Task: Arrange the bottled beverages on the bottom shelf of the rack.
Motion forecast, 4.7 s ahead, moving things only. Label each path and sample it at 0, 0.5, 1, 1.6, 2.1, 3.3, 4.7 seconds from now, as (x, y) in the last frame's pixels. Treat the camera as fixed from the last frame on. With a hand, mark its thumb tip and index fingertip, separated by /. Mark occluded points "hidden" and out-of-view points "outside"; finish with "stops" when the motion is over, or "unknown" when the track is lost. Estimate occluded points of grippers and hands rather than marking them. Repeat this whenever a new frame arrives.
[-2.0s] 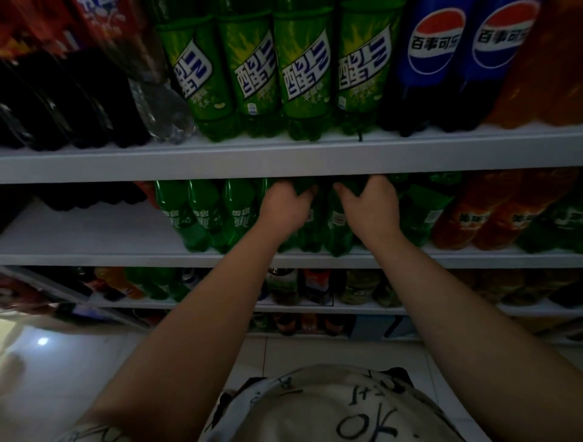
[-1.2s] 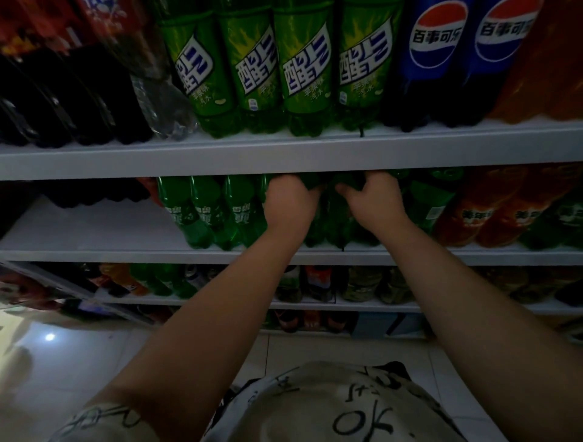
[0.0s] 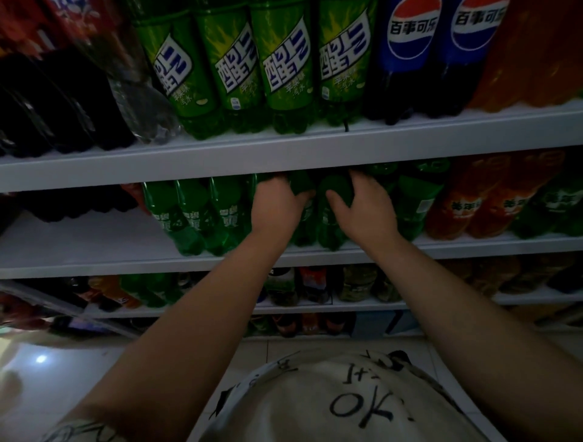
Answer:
slim green soda bottle: (332, 211) (341, 207) (343, 203) (343, 201) (340, 201) (355, 184) (355, 184)
large green 7up bottle: (383, 180) (383, 180) (383, 180) (383, 180) (383, 180) (386, 194) (388, 188)
left hand: (312, 188)/(291, 190) (315, 186)/(297, 194) (315, 183)/(294, 192) (309, 184)/(292, 174) (303, 215)/(285, 183) (402, 241)/(364, 211) (391, 203)/(370, 164)
right hand: (327, 193)/(339, 168) (329, 235)/(349, 227) (327, 220)/(348, 211) (329, 220)/(353, 201) (329, 234)/(345, 238) (402, 229)/(429, 215) (426, 172)/(433, 156)

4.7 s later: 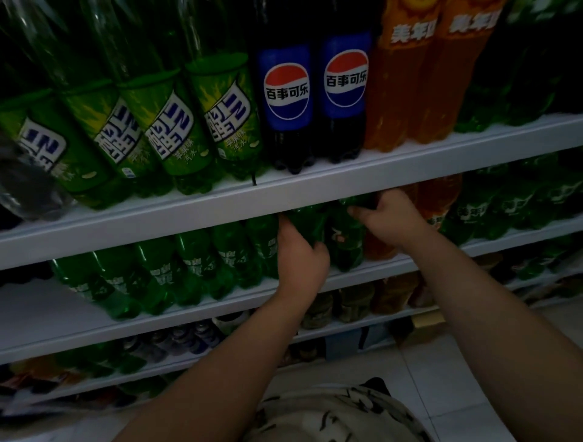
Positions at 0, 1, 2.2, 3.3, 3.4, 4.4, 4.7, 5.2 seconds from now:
large green 7up bottle: (310, 230) (314, 241) (316, 237) (306, 235) stops
left hand: (318, 241)/(293, 205) (319, 231)/(295, 228) (331, 225)/(305, 225) (277, 316)/(279, 309) (267, 329)/(267, 329) (286, 337)/(272, 327) (280, 326)/(262, 307) (279, 332)/(259, 312)
right hand: (345, 207)/(348, 192) (339, 209)/(347, 187) (342, 214)/(357, 193) (345, 308)/(346, 300) (341, 318)/(343, 312) (292, 331)/(280, 296) (282, 313)/(279, 290) (290, 336)/(279, 302)

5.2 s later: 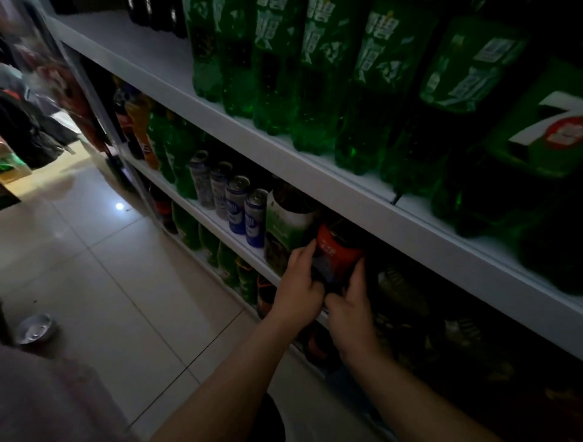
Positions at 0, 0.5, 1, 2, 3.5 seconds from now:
iced tea bottle with red label: (335, 260) (336, 261) (342, 275) (349, 284) (332, 284)
left hand: (319, 278)/(319, 235) (309, 267)/(317, 232) (311, 279)/(325, 257) (362, 274)/(348, 216) (349, 303)/(304, 245)
right hand: (326, 295)/(352, 246) (317, 291)/(357, 249) (328, 297)/(370, 270) (293, 340)/(317, 307) (297, 323)/(340, 306)

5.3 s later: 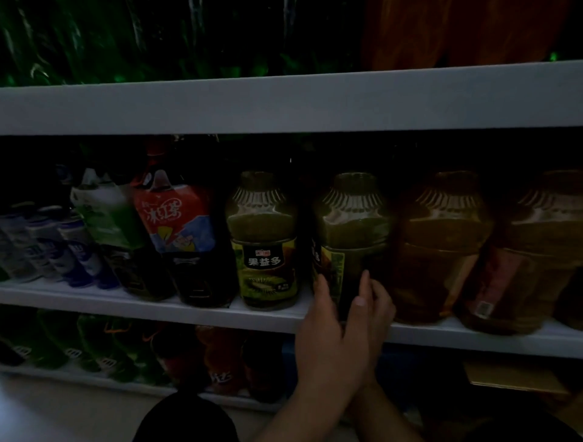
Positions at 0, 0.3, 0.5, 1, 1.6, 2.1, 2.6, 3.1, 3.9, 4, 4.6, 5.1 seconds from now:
green kiwi juice bottle: (353, 244) (346, 240) (345, 240) (351, 243) (347, 244) (347, 245) (347, 247) (339, 248) (323, 246) stops
right hand: (523, 333)/(569, 299) (315, 282)/(366, 258) (319, 272)/(365, 258) (326, 279)/(365, 259) (326, 283)/(370, 249) (342, 289)/(382, 256) (355, 295)/(381, 265) (412, 292)/(462, 277) (416, 307)/(454, 279) (407, 306)/(450, 276) (435, 316)/(455, 291) (407, 295)/(445, 267)

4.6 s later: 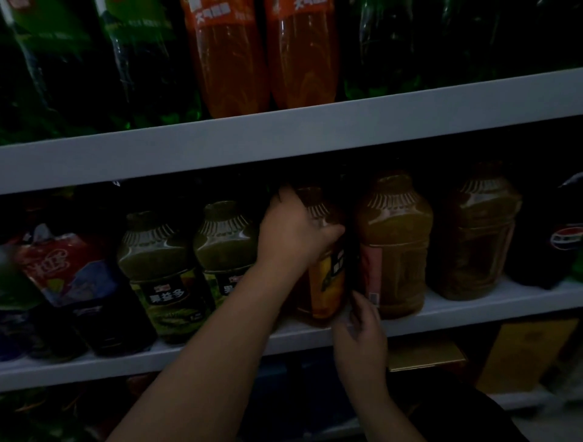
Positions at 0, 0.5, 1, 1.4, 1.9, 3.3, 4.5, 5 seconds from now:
juice bottle with orange label: (321, 260) (316, 257) (320, 257) (320, 256) (320, 257) (305, 257) stops
juice bottle with pink label: (475, 233) (475, 233) (475, 233) (475, 233) (475, 233) (468, 234) (453, 240) (457, 240)
left hand: (341, 225)/(295, 190) (301, 238)/(295, 189) (339, 236)/(286, 181) (334, 236)/(282, 186) (334, 237)/(283, 189) (418, 269)/(356, 223) (405, 273)/(353, 232) (411, 279)/(354, 234)
right hand: (334, 314)/(349, 287) (308, 300)/(339, 268) (342, 295)/(388, 274) (351, 268)/(430, 237) (358, 282)/(423, 226) (460, 254)/(495, 223) (467, 259)/(474, 229) (433, 266)/(489, 231)

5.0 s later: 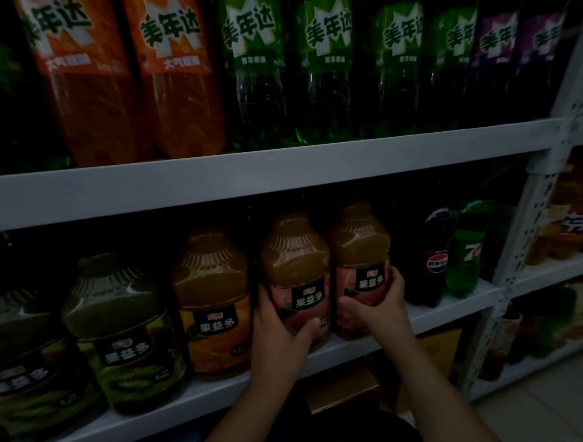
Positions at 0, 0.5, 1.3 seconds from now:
juice bottle with pink label: (360, 271) (359, 268) (357, 253)
left hand: (316, 317)/(262, 275) (313, 310)/(263, 275) (308, 302)/(263, 279)

